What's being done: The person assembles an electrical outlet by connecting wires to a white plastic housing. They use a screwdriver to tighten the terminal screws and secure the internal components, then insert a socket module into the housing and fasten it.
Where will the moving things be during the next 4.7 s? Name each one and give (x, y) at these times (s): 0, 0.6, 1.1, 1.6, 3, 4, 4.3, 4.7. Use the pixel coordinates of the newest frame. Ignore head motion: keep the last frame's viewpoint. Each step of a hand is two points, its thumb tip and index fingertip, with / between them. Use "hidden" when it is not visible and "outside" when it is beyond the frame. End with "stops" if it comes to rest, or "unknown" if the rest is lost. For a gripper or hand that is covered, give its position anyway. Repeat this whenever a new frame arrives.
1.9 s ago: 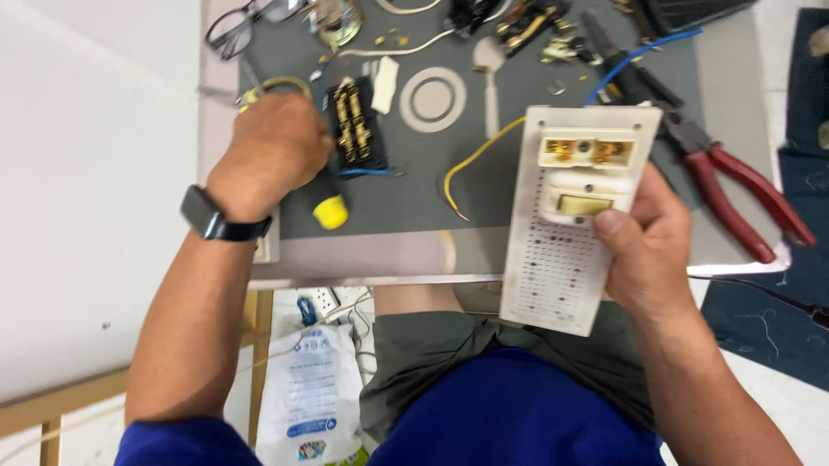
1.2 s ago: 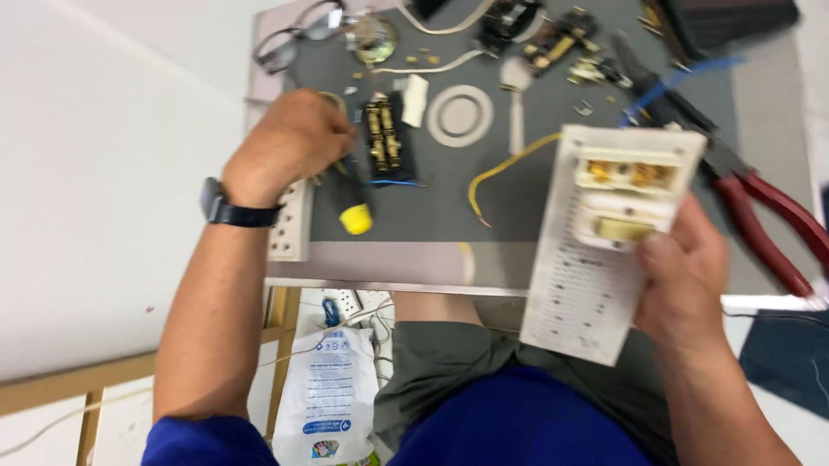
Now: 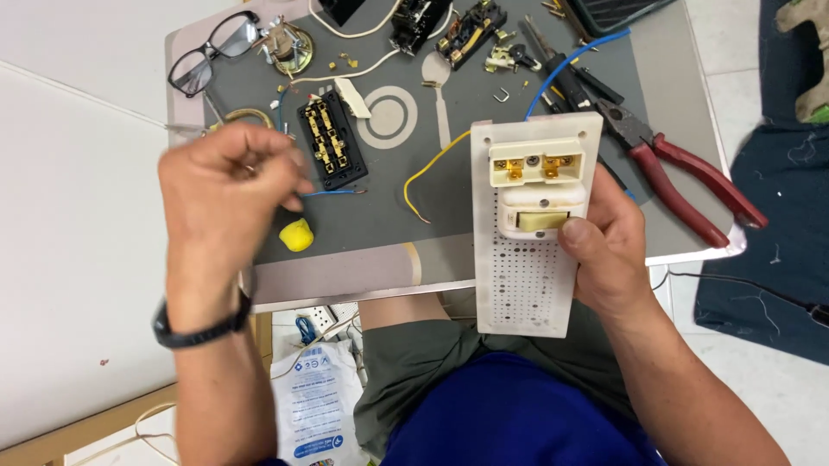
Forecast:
white perforated panel with switch, fuse holder and wires: (531, 225) (528, 236) (526, 236) (531, 233) (526, 246) (517, 250) stops
small metal screw: (251, 170) (498, 242) (532, 201) (530, 172) (530, 172) (494, 211) (473, 196) (445, 175)
left hand: (289, 165)/(297, 157) (499, 251)/(495, 240) (531, 211)/(532, 204) (510, 228)/(499, 161) (516, 234)/(486, 188) (489, 225)/(487, 200) (499, 215)/(494, 200) (480, 237)/(447, 164)
right hand: (568, 226)/(546, 154) (549, 231)/(539, 166) (548, 228)/(535, 174) (553, 192)/(525, 153) (553, 205)/(530, 187) (529, 224)/(524, 189) (529, 232)/(524, 198) (544, 221)/(524, 189)

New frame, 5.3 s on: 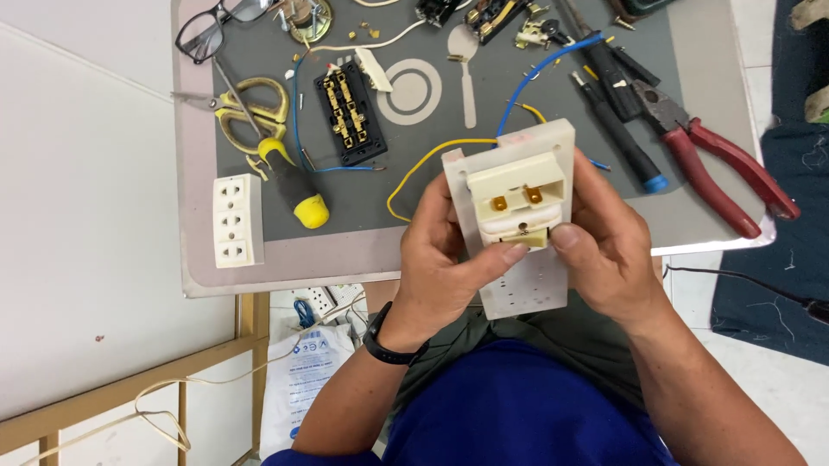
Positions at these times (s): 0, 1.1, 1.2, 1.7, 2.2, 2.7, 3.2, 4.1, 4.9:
white perforated panel with switch, fuse holder and wires: (514, 228) (495, 234) (494, 233) (485, 224) (490, 231) (495, 230) (494, 232) (498, 237) (472, 225)
left hand: (521, 246)/(482, 166) (466, 152)/(477, 138) (468, 152)/(477, 142) (457, 127)/(486, 142) (458, 134)/(486, 145) (466, 145)/(473, 126) (472, 176)/(444, 114) (485, 219)/(442, 124) (462, 193)/(422, 124)
right hand: (561, 233)/(550, 140) (516, 184)/(524, 156) (510, 185)/(518, 160) (503, 151)/(507, 162) (507, 160)/(513, 174) (503, 178)/(512, 136) (517, 218)/(526, 162) (518, 225)/(531, 169) (647, 161)/(657, 143)

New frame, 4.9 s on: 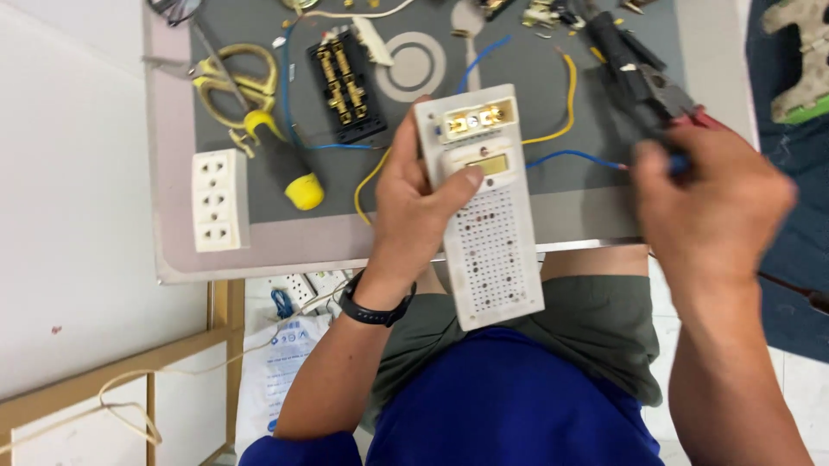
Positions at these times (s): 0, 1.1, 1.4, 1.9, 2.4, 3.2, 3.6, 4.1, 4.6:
white perforated panel with switch, fuse holder and wires: (484, 207) (481, 214) (478, 214) (480, 214) (479, 215) (479, 218) (465, 222) (445, 218) (441, 218)
black screwdriver with blue cap: (641, 123) (581, 201) (597, 205) (591, 210) (574, 203) (544, 143) (496, 133) (453, 133) (416, 133)
small metal screw: (484, 151) (484, 151) (484, 151) (484, 151) (484, 151) (485, 149) (457, 150) (443, 150) (429, 151)
left hand: (477, 172)/(434, 99) (477, 183)/(422, 105) (482, 199)/(409, 112) (479, 195)/(413, 111) (481, 192)/(412, 109) (471, 169)/(425, 102) (446, 173)/(387, 112) (457, 186)/(420, 142) (463, 172)/(408, 151)
right hand: (658, 146)/(669, 128) (658, 215)/(667, 205) (691, 226)/(696, 219) (680, 235)/(690, 230) (657, 210)/(657, 218) (530, 115)/(633, 134) (473, 108)/(529, 104) (516, 92)/(577, 144) (473, 90)/(500, 116)

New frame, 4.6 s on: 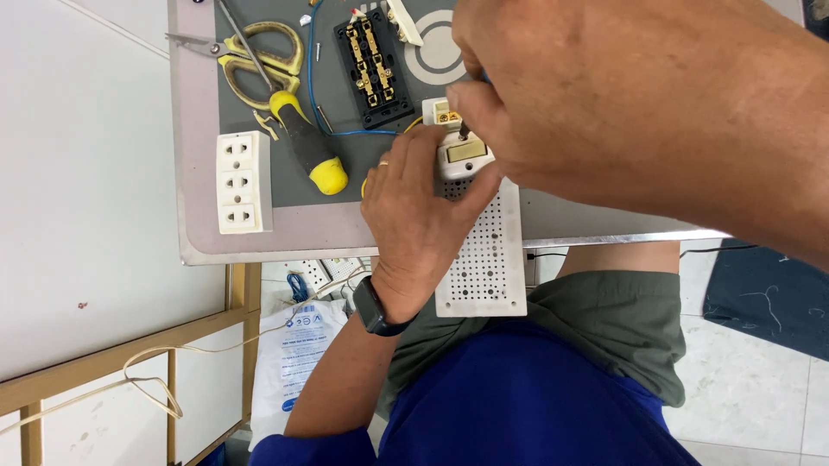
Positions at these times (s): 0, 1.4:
left hand: (500, 159)/(442, 136) (460, 172)/(454, 166)
right hand: (522, 69)/(551, 98) (489, 86)/(449, 93)

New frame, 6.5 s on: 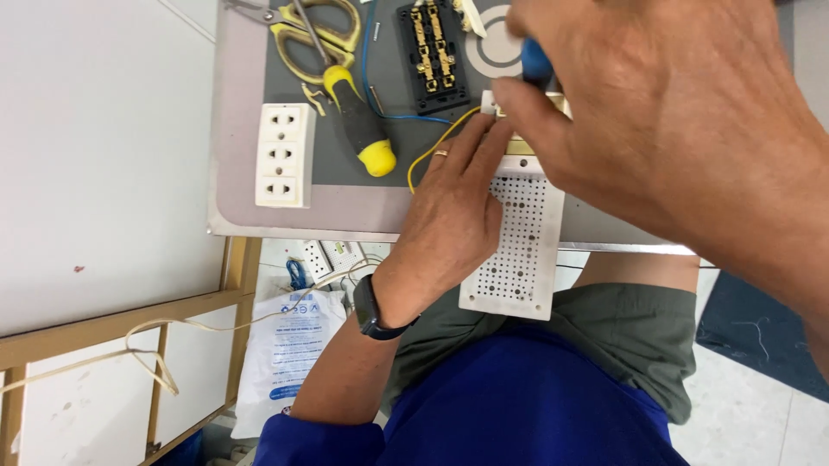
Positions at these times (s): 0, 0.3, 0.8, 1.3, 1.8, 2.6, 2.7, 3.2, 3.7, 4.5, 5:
black screwdriver with blue cap: (534, 67) (541, 60) (809, 86) outside (804, 117) (687, 176) (648, 169) (612, 163) (597, 154) (565, 147) (568, 130)
small metal screw: (376, 100) (376, 100) (436, 117) (500, 134) (568, 153) (537, 164) (537, 164) (531, 164) stops
left hand: (479, 197)/(508, 121) (476, 197)/(516, 121) (366, 71)/(376, 75) (353, 52)/(340, 41) (564, 147)/(571, 145) (539, 178)/(538, 144) (535, 176)/(533, 147) (524, 164)/(526, 153) (520, 184)/(525, 152) (491, 176)/(526, 137) (541, 183)/(532, 136)
right hand: (516, 71)/(545, 36) (488, 66)/(591, 66) (769, 100)/(783, 77) (782, 147)/(776, 123) (797, 150)/(811, 117) (698, 151)/(699, 180) (659, 137)/(680, 152) (625, 130)/(651, 143) (568, 136)/(615, 136) (547, 116)/(646, 132) (520, 150)/(568, 70)

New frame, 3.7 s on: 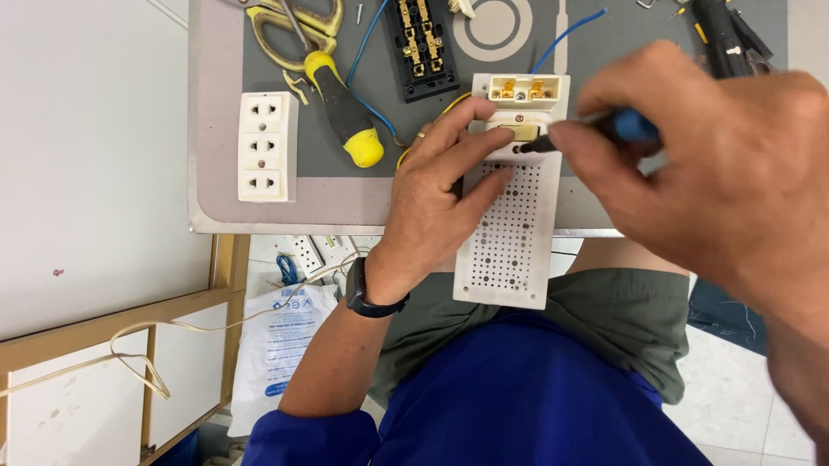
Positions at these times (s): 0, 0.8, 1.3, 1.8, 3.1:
black screwdriver with blue cap: (583, 135) (549, 129) (552, 110) (581, 92) (551, 79)
left hand: (505, 169)/(509, 136) (475, 162)/(510, 120) (527, 167)/(516, 118) (542, 157)/(492, 103) (541, 158)/(514, 117)
right hand: (553, 116)/(600, 116) (531, 97)/(632, 110) (504, 133)/(550, 46) (537, 115)/(566, 88) (536, 57)/(614, 23)

